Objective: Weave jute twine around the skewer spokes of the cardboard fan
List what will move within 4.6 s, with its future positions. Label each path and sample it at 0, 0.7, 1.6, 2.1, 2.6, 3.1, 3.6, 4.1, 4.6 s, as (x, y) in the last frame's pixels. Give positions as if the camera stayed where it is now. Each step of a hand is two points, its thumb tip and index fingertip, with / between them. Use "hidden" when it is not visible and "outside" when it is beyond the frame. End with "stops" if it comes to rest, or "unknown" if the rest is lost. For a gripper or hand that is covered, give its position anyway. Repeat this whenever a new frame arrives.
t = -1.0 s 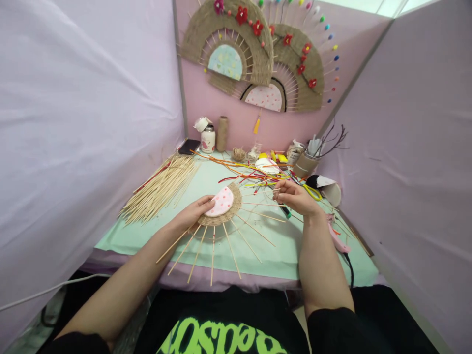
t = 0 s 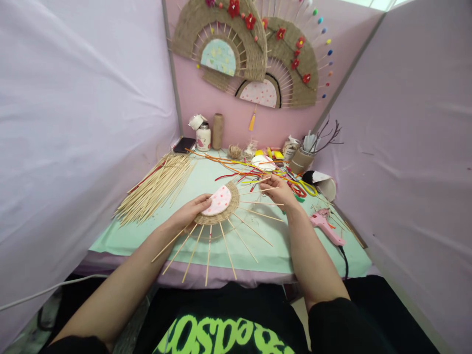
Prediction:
jute twine strand: (260, 187) (251, 190) (247, 199) (247, 201) (248, 201) (248, 198) (249, 203) stops
right hand: (259, 186)/(263, 182) (253, 184)/(256, 184) (249, 193)/(248, 194) (247, 195)/(248, 196) (249, 194)/(250, 194) (251, 190)/(249, 192) (253, 193)/(251, 202) (254, 201)/(251, 206) (254, 204)/(251, 206)

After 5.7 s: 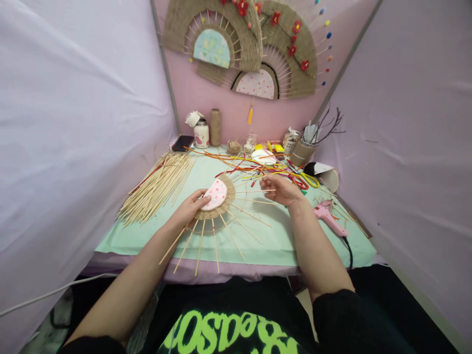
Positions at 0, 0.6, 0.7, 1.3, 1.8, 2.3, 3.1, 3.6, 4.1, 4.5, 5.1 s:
pink hot glue gun: (328, 217) (328, 217) (328, 217) (326, 213) (345, 197) (310, 198) (270, 200) (269, 200) (269, 200) (270, 200) (294, 200)
right hand: (264, 178)/(265, 180) (361, 199)/(367, 199) (387, 211)/(394, 210) (323, 216)/(330, 214) (343, 204)/(331, 202) (316, 205)/(299, 205) (276, 205)/(268, 210) (276, 205)/(268, 211) (276, 205)/(268, 211) (276, 206)/(269, 212) (301, 204)/(289, 209)

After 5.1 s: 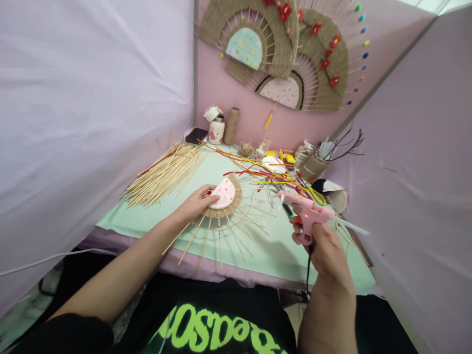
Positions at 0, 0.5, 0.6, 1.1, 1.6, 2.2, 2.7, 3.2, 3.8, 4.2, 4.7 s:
pink hot glue gun: (309, 213) (334, 232) (331, 232) (336, 238) stops
left hand: (222, 197)/(221, 191) (222, 195)/(221, 190) (222, 196)/(222, 191) (223, 198)/(225, 193) (224, 201)/(226, 196) (226, 204)/(228, 198) (225, 203)/(228, 198) (225, 203)/(227, 197) (223, 196)/(224, 191) stops
right hand: (312, 219)/(298, 220) (332, 233)/(337, 233) (328, 235)/(337, 236) (272, 193)/(266, 186) (271, 192)/(270, 192) (263, 192)/(264, 194) (261, 192)/(262, 194) (260, 193)/(259, 195) (284, 187)/(281, 185) (271, 180)/(270, 183) (259, 186)/(261, 190)

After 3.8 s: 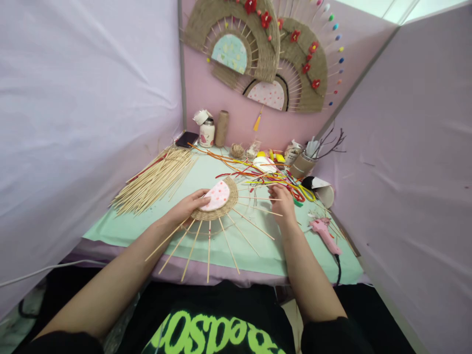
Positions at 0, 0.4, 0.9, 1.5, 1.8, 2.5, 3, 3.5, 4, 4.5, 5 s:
cardboard fan with skewer spokes: (218, 202) (217, 201) (219, 202) (219, 202) (219, 202) (215, 196) (231, 186) (229, 190) (217, 190) (213, 189) (219, 197)
left hand: (215, 199)/(216, 194) (215, 199)/(214, 194) (215, 200)/(215, 195) (215, 201)/(215, 195) (215, 200)/(215, 195) (212, 194)/(211, 190) (230, 181)/(228, 178) (225, 165)/(219, 168) (221, 173)/(222, 175) (220, 171)/(220, 175) (227, 181)/(226, 184)
right hand: (275, 187)/(272, 185) (261, 181)/(260, 184) (250, 187)/(252, 191) (249, 189)/(254, 192) (250, 189)/(254, 192) (280, 166)/(274, 170) (237, 195)/(232, 185) (237, 199)/(230, 190) (240, 204)/(231, 197) (263, 180)/(260, 183) (261, 184)/(262, 182)

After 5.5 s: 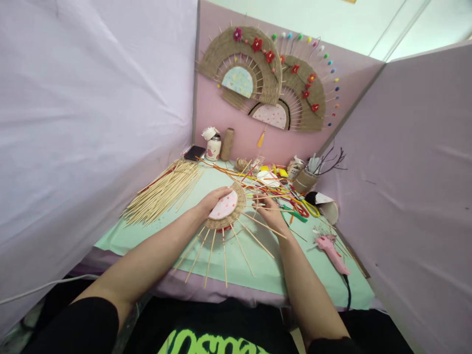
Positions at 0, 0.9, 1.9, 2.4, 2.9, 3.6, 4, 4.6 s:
pink hot glue gun: (330, 252) (336, 248) (331, 219) (294, 204) (283, 203) stops
right hand: (253, 203)/(254, 196) (340, 247)/(346, 248) (333, 224)/(317, 220) (295, 210)/(282, 206) (283, 209)/(272, 205) (278, 210)/(270, 207) stops

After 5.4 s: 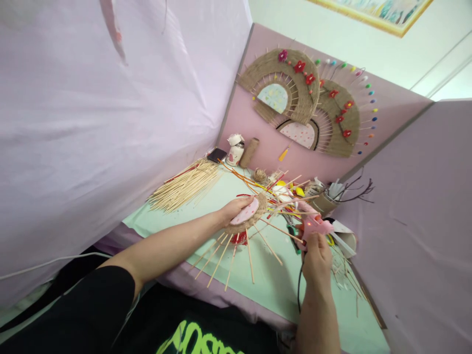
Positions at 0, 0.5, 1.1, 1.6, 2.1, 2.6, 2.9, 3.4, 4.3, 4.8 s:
cardboard fan with skewer spokes: (247, 214) (248, 219) (247, 223) (248, 228) (249, 230) (249, 225) (244, 213) (243, 215) (245, 218) (245, 219)
pink hot glue gun: (313, 225) (337, 274) (343, 280) stops
jute twine strand: hidden hidden (276, 223) (282, 220) (283, 220) (280, 216) (279, 211) (277, 200) (274, 202) (274, 203)
left hand: (254, 197)/(259, 205) (261, 203)/(256, 209) (265, 208)/(257, 210) (267, 213)/(258, 215) (269, 217)/(260, 218) (262, 211)/(260, 215) (254, 205)/(258, 210) (255, 211)/(259, 217) (258, 214)/(260, 220) (258, 214)/(259, 221)
right hand: (311, 231)/(301, 228) (334, 276)/(345, 276) (280, 225)/(275, 217) (283, 214)/(284, 216) (284, 207)/(286, 212) (276, 205)/(276, 209) (293, 203)/(289, 207) (282, 201)/(279, 200) (276, 202)/(274, 206) (276, 203)/(274, 207)

